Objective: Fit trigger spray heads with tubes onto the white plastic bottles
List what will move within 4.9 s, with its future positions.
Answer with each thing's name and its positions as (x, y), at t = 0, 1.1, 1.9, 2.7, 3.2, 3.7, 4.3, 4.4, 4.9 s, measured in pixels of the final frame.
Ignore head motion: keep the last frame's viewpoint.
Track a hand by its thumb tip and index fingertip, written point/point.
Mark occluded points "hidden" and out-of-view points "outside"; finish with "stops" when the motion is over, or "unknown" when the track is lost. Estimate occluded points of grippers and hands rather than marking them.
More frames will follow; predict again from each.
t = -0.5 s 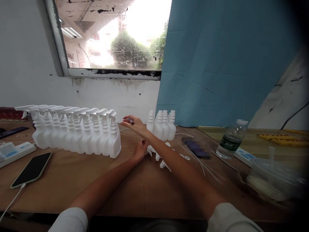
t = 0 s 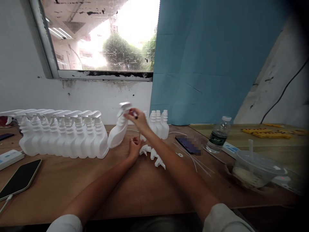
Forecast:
white plastic bottle: (117, 131) (149, 140) (139, 126) (134, 126) (137, 126) stops
white trigger spray head: (125, 106) (188, 125) (202, 103) (178, 130) (180, 128) (175, 128) (141, 142) (137, 142) (138, 146)
small dark-handled pick tool: (135, 116) (165, 118) (217, 112) hidden hidden hidden (160, 144) (167, 143) (156, 150)
left hand: (141, 138)/(137, 136) (140, 138)/(144, 149) (131, 134)/(132, 132) (133, 134)/(132, 134) (140, 140)/(136, 134) (141, 140)/(138, 137) (140, 138)/(141, 141) (136, 136)/(139, 141) (138, 138)/(140, 142)
right hand: (126, 115)/(130, 112) (180, 127)/(175, 123) (201, 106)/(204, 111) (176, 132)/(176, 131) (178, 131)/(178, 131) (175, 129)/(175, 131) (153, 141)/(149, 139) (158, 138)/(151, 138) (149, 149)/(152, 152)

